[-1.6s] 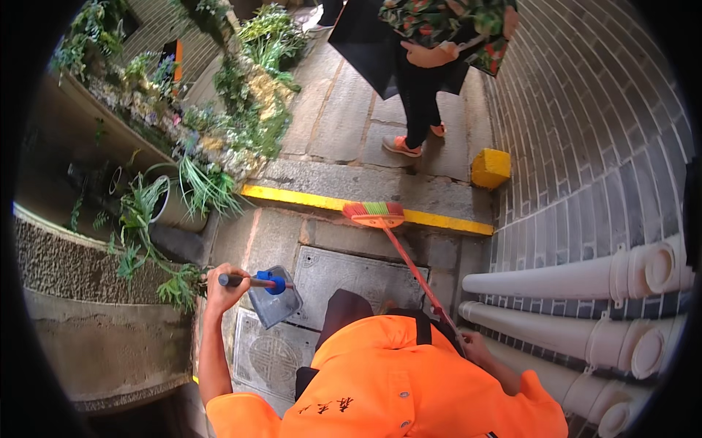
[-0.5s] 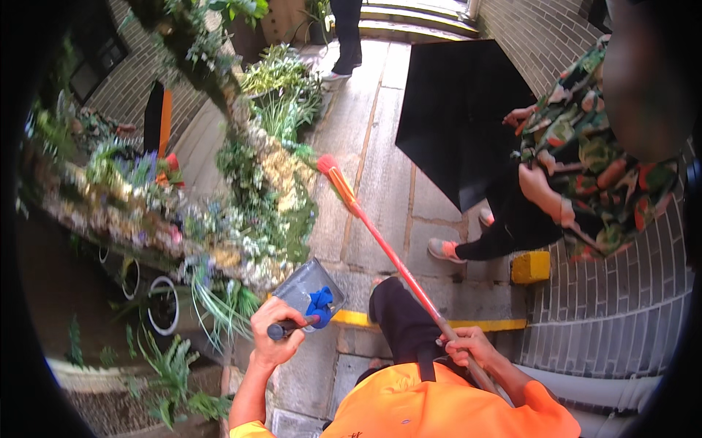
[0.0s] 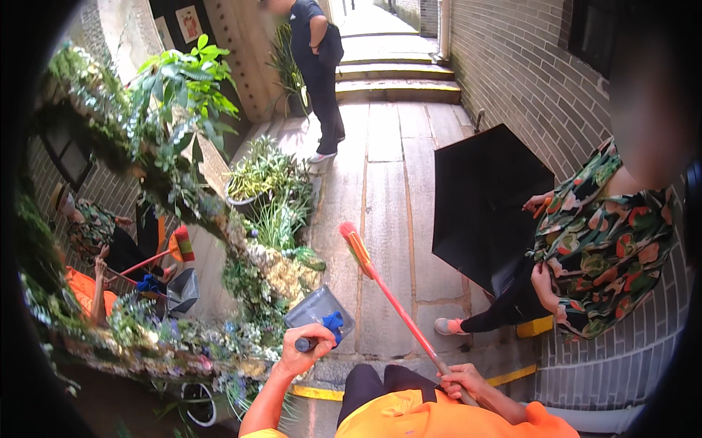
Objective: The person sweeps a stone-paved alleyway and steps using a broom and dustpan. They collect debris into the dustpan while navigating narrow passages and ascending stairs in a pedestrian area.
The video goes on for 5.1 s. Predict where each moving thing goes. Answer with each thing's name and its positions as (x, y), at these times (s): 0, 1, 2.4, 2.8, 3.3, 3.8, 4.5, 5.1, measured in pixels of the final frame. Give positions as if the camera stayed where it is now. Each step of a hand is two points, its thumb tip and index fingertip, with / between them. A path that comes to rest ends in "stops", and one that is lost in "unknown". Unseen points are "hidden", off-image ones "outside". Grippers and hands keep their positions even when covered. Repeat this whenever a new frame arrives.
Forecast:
red broom with red and green bristles: (386, 291) (404, 151) (459, 112) (451, 76) (435, 34) (415, 39) (391, 18) (385, 9)
gray long-handled dustpan with blue cloth tied on: (321, 320) (352, 140) (411, 78) (413, 61) (405, 48) (395, 29) (387, 10) (387, 3)
left hand: (331, 341)/(332, 339) (346, 135)/(347, 128) (403, 71)/(402, 74) (403, 56)/(403, 57) (396, 44)/(397, 45) (390, 27)/(390, 28) (388, 10)/(388, 11) (395, 3)/(395, 3)
right hand: (444, 377)/(440, 376) (413, 190)/(414, 194) (462, 122)/(462, 121) (462, 86)/(462, 88) (445, 48)/(446, 50) (427, 44)/(429, 45) (401, 20)/(402, 20) (394, 9)/(392, 11)

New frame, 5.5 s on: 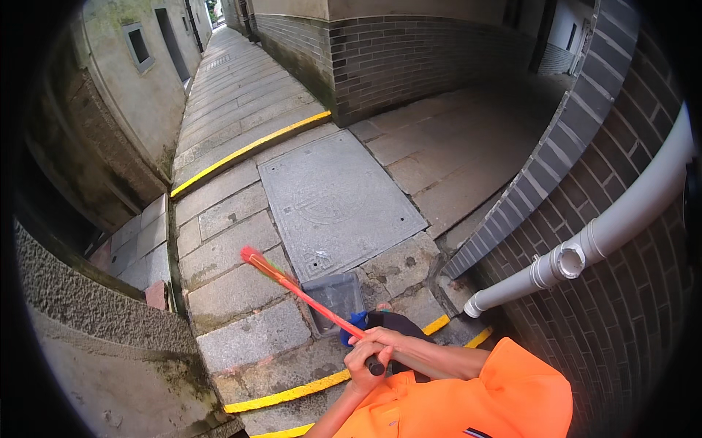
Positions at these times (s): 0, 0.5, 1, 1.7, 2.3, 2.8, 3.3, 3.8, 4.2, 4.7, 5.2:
red broom with red and green bristles: (309, 301) (325, 198) (333, 158) (307, 106) (302, 92) (279, 65) (278, 60) (263, 64) (247, 53) (241, 51) (237, 43)
gray long-handled dustpan with blue cloth tied on: (338, 308) (374, 186) (361, 138) (331, 95) (316, 78) (279, 67) (255, 68) (237, 69) (229, 65) (225, 57) (217, 57)
left hand: (390, 347)/(382, 351) (385, 224)/(382, 216) (361, 161)/(361, 159) (336, 106)/(329, 110) (332, 82)/(328, 90) (291, 68)/(289, 71) (262, 67)/(261, 70) (249, 61)/(248, 64) (240, 55)/(240, 58) (232, 53)/(232, 56) (219, 55)/(220, 58)
right hand: (358, 341)/(352, 341) (357, 239)/(354, 244) (347, 195)/(344, 196) (326, 128)/(326, 127) (324, 100)/(321, 103) (300, 70)/(294, 75) (293, 63)/(291, 66) (281, 60)/(280, 63) (264, 46)/(264, 48) (253, 47)/(253, 50) (245, 43)/(244, 45)

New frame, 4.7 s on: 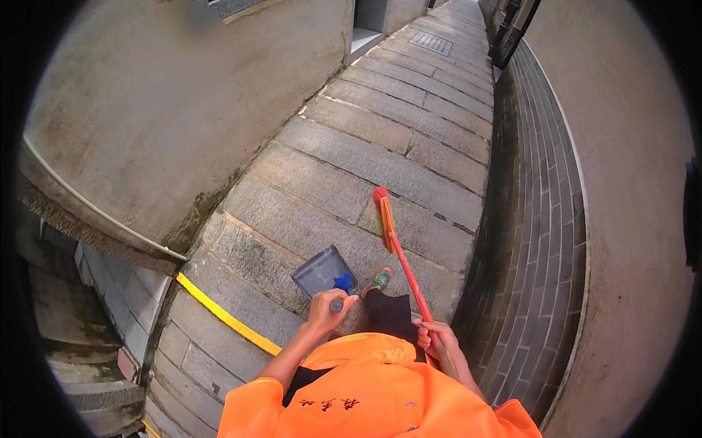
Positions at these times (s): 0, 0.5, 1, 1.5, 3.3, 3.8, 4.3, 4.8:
red broom with red and green bristles: (405, 264) (444, 159) (431, 112) (445, 95) (493, 45) (489, 37) (490, 33) (487, 25)
gray long-handled dustpan with blue cloth tied on: (329, 278) (354, 173) (372, 98) (393, 81) (469, 29) (473, 30) (473, 26) (472, 18)
left hand: (355, 298)/(346, 303) (362, 177)/(357, 188) (381, 109)/(376, 113) (396, 83)/(390, 87) (468, 28)/(465, 28) (467, 25)/(466, 27) (470, 23)/(469, 25) (471, 17)/(471, 19)
right hand: (425, 322)/(417, 322) (454, 206)/(447, 207) (436, 140)/(431, 142) (445, 113)/(442, 114) (495, 50)/(493, 51) (493, 41)/(492, 42) (495, 38)/(493, 38) (494, 30)/(492, 30)

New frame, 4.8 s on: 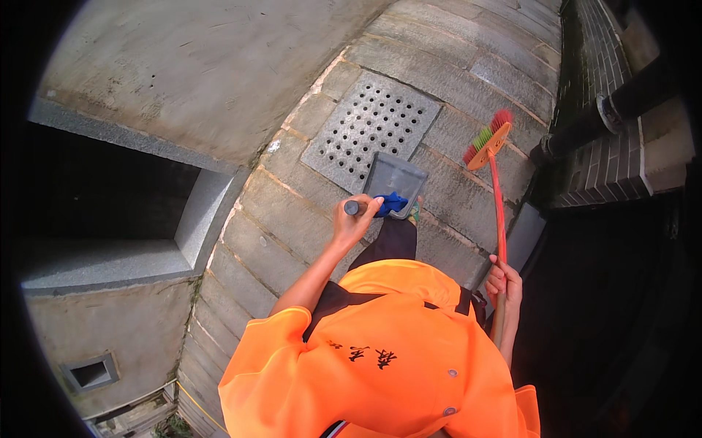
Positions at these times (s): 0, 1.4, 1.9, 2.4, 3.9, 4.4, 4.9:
red broom with red and green bristles: (498, 194) (545, 16) (549, 0) outside outside outside outside
gray long-handled dustpan with blue cloth tied on: (393, 189) outside outside outside outside stops
left hand: (377, 200)/(372, 211) outside outside outside outside stops
right hand: (504, 261)/(494, 257) (554, 34)/(550, 33) (555, 11)/(551, 10) outside outside outside outside

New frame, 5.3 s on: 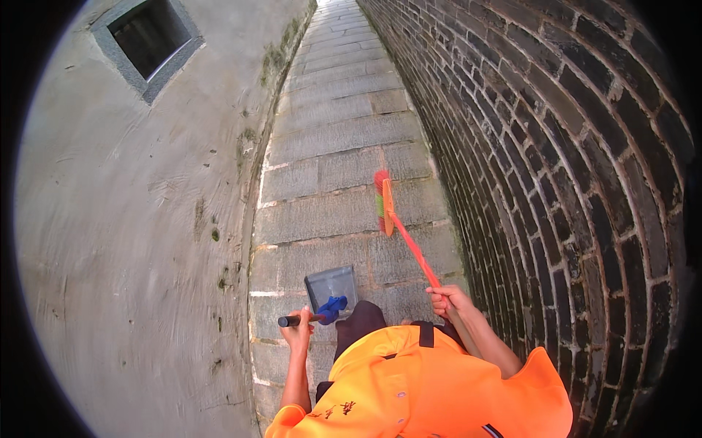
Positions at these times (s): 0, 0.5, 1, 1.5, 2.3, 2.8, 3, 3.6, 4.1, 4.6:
red broom with red and green bristles: (407, 238) (386, 148) (376, 89) (369, 57) (356, 30) (352, 14) (352, 15) (351, 3) outside outside
gray long-handled dustpan with blue cloth tied on: (331, 297) (320, 188) (325, 114) (325, 73) (325, 36) (324, 23) (327, 21) (335, 8) outside outside
left hand: (305, 308)/(307, 316) (299, 189)/(299, 200) (303, 116)/(302, 123) (311, 73)/(311, 79) (315, 37)/(315, 41) (316, 22)/(316, 25) (320, 20)/(319, 23) (327, 7)/(327, 10) outside/(327, 0) outside/(325, 1)
right hand: (434, 288)/(431, 291) (407, 182)/(405, 186) (388, 109)/(386, 112) (381, 67)/(379, 70) (365, 34)/(364, 36) (359, 17)/(358, 19) (359, 18)/(358, 19) (356, 5)/(356, 6) outside outside

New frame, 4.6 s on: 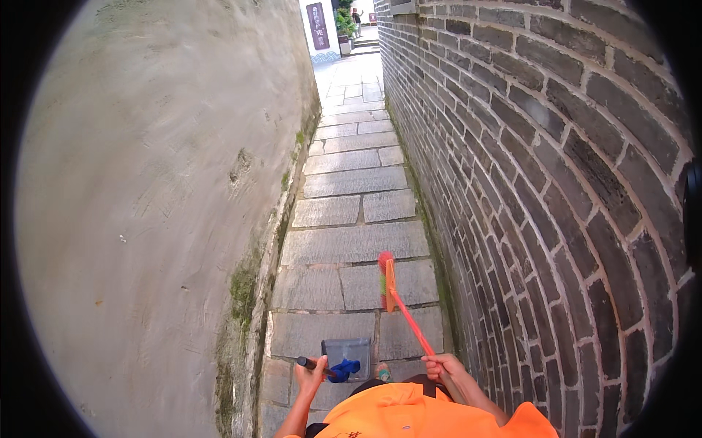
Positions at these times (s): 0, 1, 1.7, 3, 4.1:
red broom with red and green bristles: (406, 313) (353, 139) (350, 92) (364, 80) (371, 65)
gray long-handled dustpan with blue cloth tied on: (346, 361) (331, 164) (328, 127) (339, 91) (346, 78)
left hand: (325, 358)/(324, 366) (320, 166)/(320, 174) (320, 125)/(320, 131) (333, 91)/(333, 94) (339, 77)/(339, 79)
right hand: (428, 357)/(425, 360) (377, 169)/(375, 171) (365, 115)/(364, 117) (369, 77)/(367, 80) (370, 64)/(371, 67)

